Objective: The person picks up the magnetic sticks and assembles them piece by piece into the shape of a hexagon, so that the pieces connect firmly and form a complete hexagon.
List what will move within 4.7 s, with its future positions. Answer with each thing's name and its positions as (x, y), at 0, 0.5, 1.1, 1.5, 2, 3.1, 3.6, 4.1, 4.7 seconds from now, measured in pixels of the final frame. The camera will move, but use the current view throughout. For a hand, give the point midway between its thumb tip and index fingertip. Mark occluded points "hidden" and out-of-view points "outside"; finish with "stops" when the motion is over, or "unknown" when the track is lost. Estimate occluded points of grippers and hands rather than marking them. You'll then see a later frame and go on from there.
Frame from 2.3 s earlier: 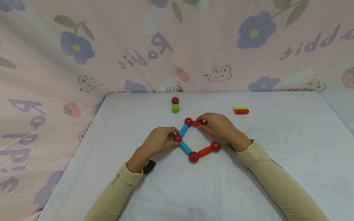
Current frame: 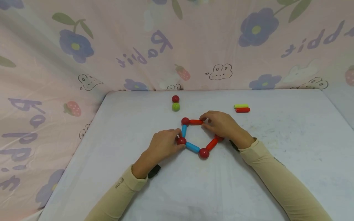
magnetic frame of red balls with blue and red sticks: (192, 147) (194, 148) (195, 151) (196, 155) (197, 159) stops
red magnetic stick: (196, 122) (197, 122) (195, 125) (193, 128) (190, 131) stops
green magnetic ball: (176, 107) (176, 107) (176, 107) (176, 107) (176, 107) (176, 107) (175, 108) (177, 111) (180, 113)
left hand: (184, 144) (185, 145) (178, 136) (181, 131) (182, 135) stops
right hand: (204, 124) (204, 123) (202, 125) (199, 129) (198, 131) (186, 111) (177, 110) (178, 113) (181, 115)

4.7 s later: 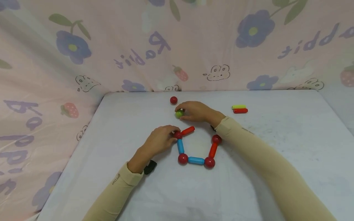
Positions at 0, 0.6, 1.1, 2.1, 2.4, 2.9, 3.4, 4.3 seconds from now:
green magnetic ball: (179, 114) (188, 118) (194, 121) (197, 125) (197, 125) (197, 125) (196, 126) (190, 121)
right hand: (180, 116) (188, 120) (196, 123) (198, 127) (199, 127) (223, 119) (245, 115) (245, 117)

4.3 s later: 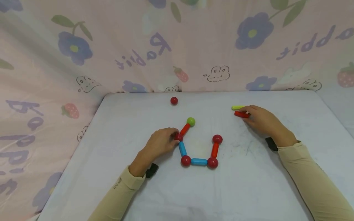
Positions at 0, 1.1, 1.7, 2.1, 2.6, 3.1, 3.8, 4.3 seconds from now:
magnetic frame of red balls with blue and red sticks: (199, 162) (199, 158) (200, 158) (200, 158) (203, 150) stops
green magnetic ball: (191, 122) (190, 121) (191, 121) (191, 121) (187, 119) (185, 118) stops
red magnetic stick: (242, 115) (242, 114) (235, 121) (217, 130) (207, 122) (198, 114) (195, 118) (195, 118)
right hand: (245, 117) (246, 116) (238, 123) (219, 132) (209, 123) (200, 115) (198, 119) (198, 120)

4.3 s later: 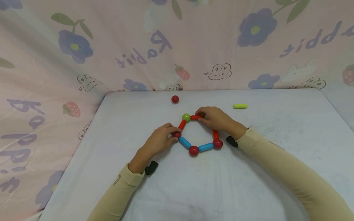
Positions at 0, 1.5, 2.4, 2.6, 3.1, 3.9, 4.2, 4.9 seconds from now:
red magnetic ball: (175, 99) (175, 99) (178, 102) (179, 103) (187, 105) (198, 110) stops
right hand: (199, 119) (180, 100) (178, 104) (179, 105) (187, 107) (199, 110) (201, 111) (202, 112)

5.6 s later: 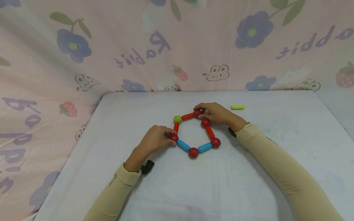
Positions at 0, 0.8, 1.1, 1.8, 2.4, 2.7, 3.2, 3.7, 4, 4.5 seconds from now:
yellow magnetic stick: (238, 107) (238, 107) (238, 107) (238, 107) (238, 108) (239, 108) (238, 109) (239, 110) (237, 108) (223, 109)
left hand: (178, 140) (178, 140) (179, 141) (174, 124) (180, 120) (181, 122) (181, 123) stops
right hand: (198, 114) (200, 115) (204, 116) (231, 107) (242, 109) (244, 110) (242, 110) (242, 111) (241, 109) (226, 110)

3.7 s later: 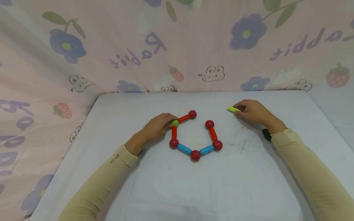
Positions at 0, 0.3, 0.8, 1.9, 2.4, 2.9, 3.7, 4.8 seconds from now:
red magnetic ball: (192, 114) (191, 114) (190, 114) (189, 114) (190, 114) (190, 115) (191, 115) (199, 117)
yellow magnetic stick: (234, 110) (233, 108) (219, 110) (200, 115) (200, 118) (199, 118) (200, 119) (207, 123)
left hand: (176, 124) (175, 124) (174, 123) (173, 124) (174, 124) (174, 124) (175, 124) (181, 146)
right hand: (237, 111) (236, 109) (222, 111) (203, 117) (202, 118) (203, 120) (204, 120) (218, 132)

